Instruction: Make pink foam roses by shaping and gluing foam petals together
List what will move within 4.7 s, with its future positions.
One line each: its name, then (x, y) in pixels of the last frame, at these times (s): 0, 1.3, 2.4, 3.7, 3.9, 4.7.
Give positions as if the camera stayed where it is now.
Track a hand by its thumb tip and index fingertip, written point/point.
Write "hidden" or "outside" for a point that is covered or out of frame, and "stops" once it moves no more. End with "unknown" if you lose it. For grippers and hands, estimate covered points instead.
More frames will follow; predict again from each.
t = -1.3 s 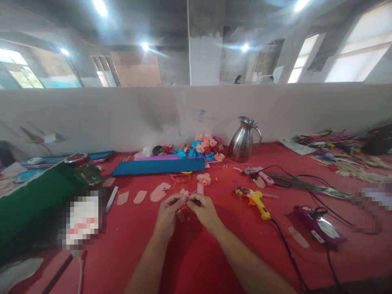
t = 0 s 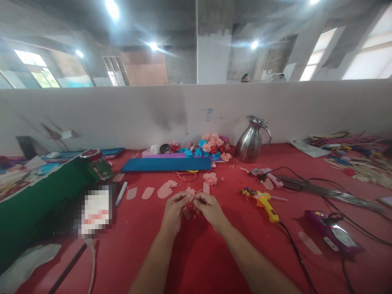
left hand: (192, 197)/(192, 198) (190, 196)/(188, 197) (193, 196)/(195, 197) (200, 202)/(200, 200) (200, 200)/(200, 199) (196, 197)/(197, 197)
right hand: (192, 200)/(194, 205) (190, 202)/(191, 205) (194, 199)/(194, 202) (200, 192)/(200, 196) (200, 191)/(199, 194) (204, 189)/(201, 190)

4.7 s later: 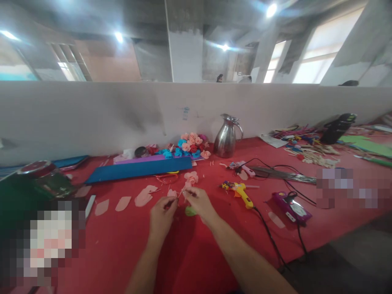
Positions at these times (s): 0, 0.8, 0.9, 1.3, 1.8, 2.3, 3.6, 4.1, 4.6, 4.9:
yellow hot glue gun: (240, 190) (239, 190) (237, 185) (207, 195) (204, 198) (205, 199) (230, 184) (234, 189) stops
thin pink stem stick: (179, 195) (173, 193) (175, 193) (177, 195) (178, 197) (178, 197) (166, 194) (146, 193) stops
left hand: (178, 200)/(179, 200) (174, 200)/(174, 202) (174, 200)/(175, 202) (177, 200)/(176, 205) (178, 202)/(178, 203) (178, 201)/(179, 204) (169, 198)/(169, 197) (151, 195)/(149, 195) stops
right hand: (186, 191)/(183, 192) (240, 197)/(241, 199) (234, 196)/(234, 196) (203, 206)/(206, 206) (202, 207)/(203, 208) (202, 208)/(203, 207) (227, 187)/(229, 193) (195, 202)/(193, 204) (163, 205)/(161, 207) (163, 208)/(158, 203)

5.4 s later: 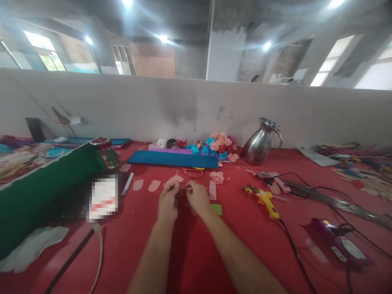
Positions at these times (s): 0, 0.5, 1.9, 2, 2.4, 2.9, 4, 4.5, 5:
thin pink stem stick: (177, 177) (176, 177) (184, 182) (185, 182) (189, 182) (192, 183) (186, 185) stops
left hand: (181, 183)/(178, 185) (180, 183)/(178, 184) (186, 186)/(184, 188) (188, 187)/(185, 189) (192, 186)/(189, 190) (197, 187)/(196, 190) (200, 190)/(196, 188) (200, 192)/(196, 188) unknown
right hand: (189, 190)/(185, 189) (188, 191)/(185, 189) (201, 194)/(201, 196) (200, 193)/(200, 195) (202, 182)/(201, 184) (200, 193)/(205, 180) (203, 192)/(204, 185) (204, 191)/(205, 185) (205, 190)/(207, 184)

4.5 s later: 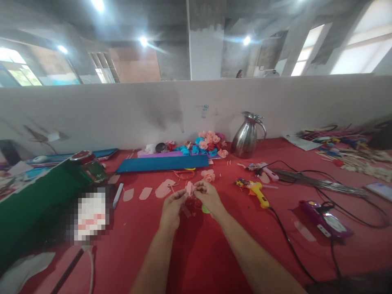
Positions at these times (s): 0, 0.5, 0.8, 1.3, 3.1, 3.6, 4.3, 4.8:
thin pink stem stick: (174, 191) (176, 191) (177, 190) (180, 188) (187, 185) (193, 184) (193, 188) (193, 191)
right hand: (195, 192)/(195, 186) (196, 191)/(197, 185) (193, 190)/(191, 190) (192, 189)/(191, 192) (199, 185)/(198, 189) stops

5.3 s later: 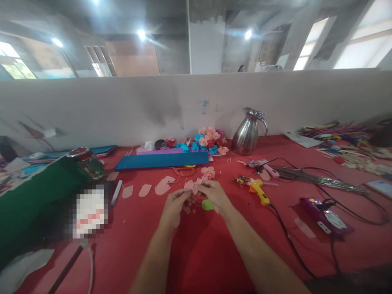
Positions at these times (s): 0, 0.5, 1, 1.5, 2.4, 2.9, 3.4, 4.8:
thin pink stem stick: (192, 193) (193, 202) (195, 202) (193, 193) (194, 192) (193, 187) (192, 185) (193, 180)
left hand: (193, 193)/(193, 194) (195, 194)/(195, 195) (197, 196)/(198, 200) (194, 194)/(195, 197) (194, 195)/(194, 196) (194, 192)/(194, 196) (194, 192)/(193, 192) (192, 188)/(191, 186)
right hand: (194, 186)/(197, 192) (194, 188)/(194, 190) (194, 191)/(195, 193) (195, 190)/(196, 194) (195, 189)/(196, 192) (196, 187)/(196, 190) (202, 184)/(201, 187) (216, 181)/(215, 179)

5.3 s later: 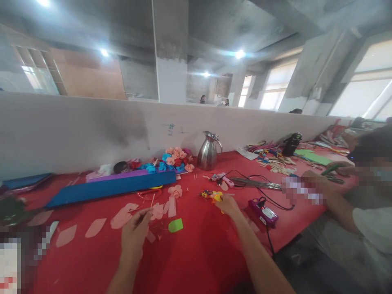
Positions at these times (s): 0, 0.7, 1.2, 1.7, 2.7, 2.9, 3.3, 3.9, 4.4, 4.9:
yellow hot glue gun: (216, 196) (214, 199) (220, 222) (212, 237) (208, 238) (208, 238) (207, 237) stops
thin pink stem stick: (152, 203) (163, 217) (185, 234) (184, 240) stops
left hand: (152, 212)/(152, 209) (167, 217)/(169, 216) (179, 243)/(184, 242) (177, 246)/(183, 248) (178, 248)/(184, 249) (178, 248)/(183, 249) (178, 248)/(183, 250) (179, 246)/(183, 250) stops
right hand: (216, 203)/(220, 203) (212, 210)/(214, 203) (215, 234)/(213, 226) (211, 244)/(209, 241) (206, 244)/(204, 239) (206, 243)/(206, 237) (205, 243)/(207, 240) stops

